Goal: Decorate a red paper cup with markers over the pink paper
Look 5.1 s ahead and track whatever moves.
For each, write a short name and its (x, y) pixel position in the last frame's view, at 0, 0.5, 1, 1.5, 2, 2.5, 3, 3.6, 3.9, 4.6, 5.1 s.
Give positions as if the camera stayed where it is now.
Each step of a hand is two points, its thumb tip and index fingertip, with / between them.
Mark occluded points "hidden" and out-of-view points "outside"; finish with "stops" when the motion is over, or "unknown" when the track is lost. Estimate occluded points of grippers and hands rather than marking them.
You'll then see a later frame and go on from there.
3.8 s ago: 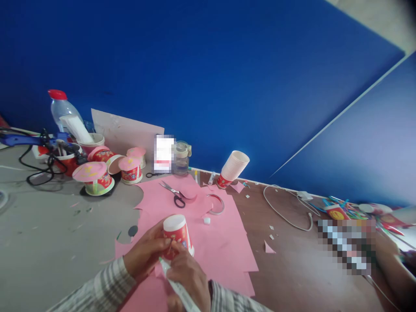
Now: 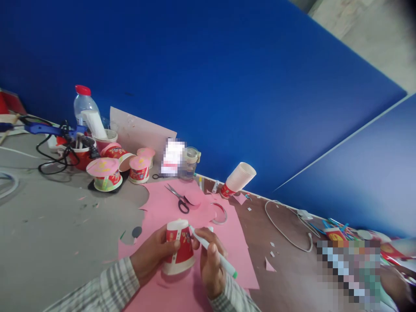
right hand: (214, 247)/(197, 234) (209, 248)/(196, 238) (208, 245)/(195, 237) (207, 244)/(194, 236) (206, 243)/(194, 237) (204, 243)/(194, 236) (204, 245)/(193, 242) (205, 244)/(195, 237) (204, 243)/(194, 238) (208, 235)/(198, 233) (211, 238)/(199, 237)

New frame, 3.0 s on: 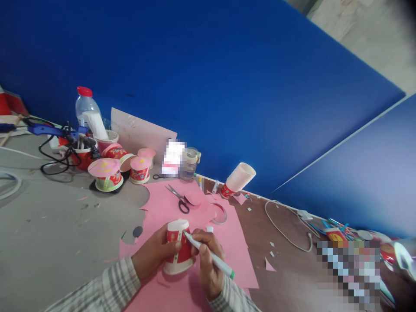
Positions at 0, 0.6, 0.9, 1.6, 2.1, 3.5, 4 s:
white marker with green end: (209, 255) (211, 254) (210, 254) (213, 246) (216, 249) (216, 249) (209, 255)
right hand: (204, 245)/(193, 242) (204, 244)/(195, 237) (203, 243)/(194, 237) (207, 235)/(197, 233) (211, 238)/(199, 236) (211, 239)/(199, 238) (202, 245)/(191, 242)

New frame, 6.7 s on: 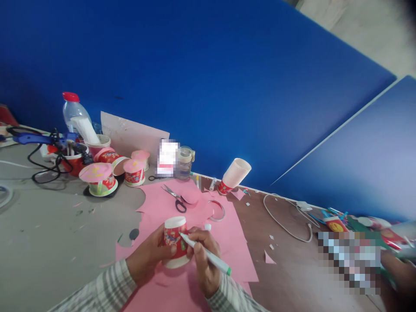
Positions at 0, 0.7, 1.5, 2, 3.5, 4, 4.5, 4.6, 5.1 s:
red and white paper cup: (176, 242) (177, 242) (174, 241) (174, 241) (175, 251) (176, 242) stops
white marker with green end: (205, 254) (208, 246) (205, 256) (209, 249) hidden (204, 256) (205, 253) stops
left hand: (178, 249)/(183, 227) (177, 250)/(182, 224) (174, 246)/(181, 229) (175, 247)/(182, 229) (174, 258)/(184, 237) (178, 248)/(183, 231) (181, 251)/(183, 227) stops

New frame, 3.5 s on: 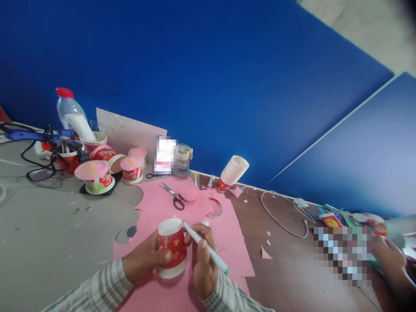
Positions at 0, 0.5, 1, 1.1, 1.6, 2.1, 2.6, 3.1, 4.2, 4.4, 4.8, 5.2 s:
red and white paper cup: (172, 248) (173, 239) (173, 239) (173, 239) (173, 240) (174, 240) (173, 241) (173, 239) (173, 240) (174, 240) (173, 240) (176, 233)
white marker with green end: hidden (201, 253) (201, 249) (201, 249) (199, 249) (202, 248) (206, 240) (208, 247) (203, 248) (208, 241) (208, 245) (210, 242)
left hand: (171, 255)/(181, 234) (176, 245)/(181, 228) (178, 248)/(181, 225) (178, 248)/(181, 224) (179, 249)/(181, 224) (179, 251)/(181, 221) (177, 249)/(181, 225) (175, 247)/(179, 227) (176, 249)/(179, 226) (176, 249)/(178, 227) (175, 249)/(180, 226) (171, 241)/(179, 217)

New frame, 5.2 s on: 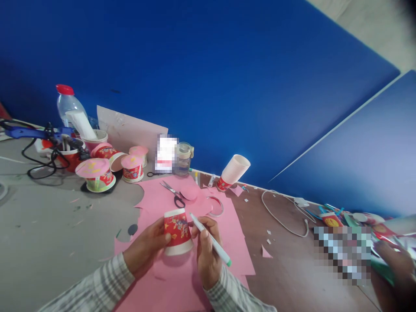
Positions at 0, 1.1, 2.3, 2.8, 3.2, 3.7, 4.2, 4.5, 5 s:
red and white paper cup: (177, 231) (174, 231) (175, 226) (175, 226) (174, 226) (173, 222) (174, 224) stops
white marker with green end: (211, 240) hidden (196, 252) (196, 250) (196, 248) (200, 251) (203, 242) (200, 242) (210, 232)
left hand: (172, 239)/(180, 216) (165, 235)/(175, 223) (177, 240)/(179, 216) (177, 240)/(180, 217) (177, 241)/(179, 214) stops

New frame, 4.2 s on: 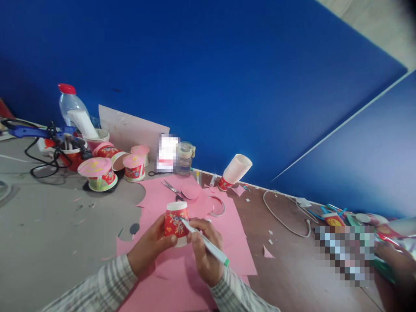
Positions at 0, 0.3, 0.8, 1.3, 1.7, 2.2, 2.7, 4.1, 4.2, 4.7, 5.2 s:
red and white paper cup: (176, 224) (176, 224) (177, 224) (176, 225) (172, 223) (170, 220) (171, 219) (169, 220) (169, 220) (169, 220) (163, 228)
white marker with green end: (205, 242) (202, 242) (212, 232) (213, 229) (212, 233) (217, 231) (200, 252) (213, 236) (212, 237) (213, 236) (223, 228)
left hand: (178, 238)/(180, 211) (178, 239)/(180, 211) (174, 237)/(179, 212) (170, 236)/(177, 212) (164, 233)/(171, 212) (162, 230)/(170, 212) (168, 230)/(174, 211) (160, 230)/(169, 212) (160, 230)/(169, 211) (159, 231)/(171, 211) (147, 233)/(171, 213)
right hand: (195, 233)/(189, 226) (192, 232)/(187, 228) (202, 222)/(196, 219) (204, 221)/(197, 221) (202, 225)/(195, 227) (208, 223)/(200, 224) (188, 244)/(181, 240) (203, 228)/(196, 231) (202, 229)/(195, 233) (204, 229)/(197, 234) (215, 220)/(208, 222)

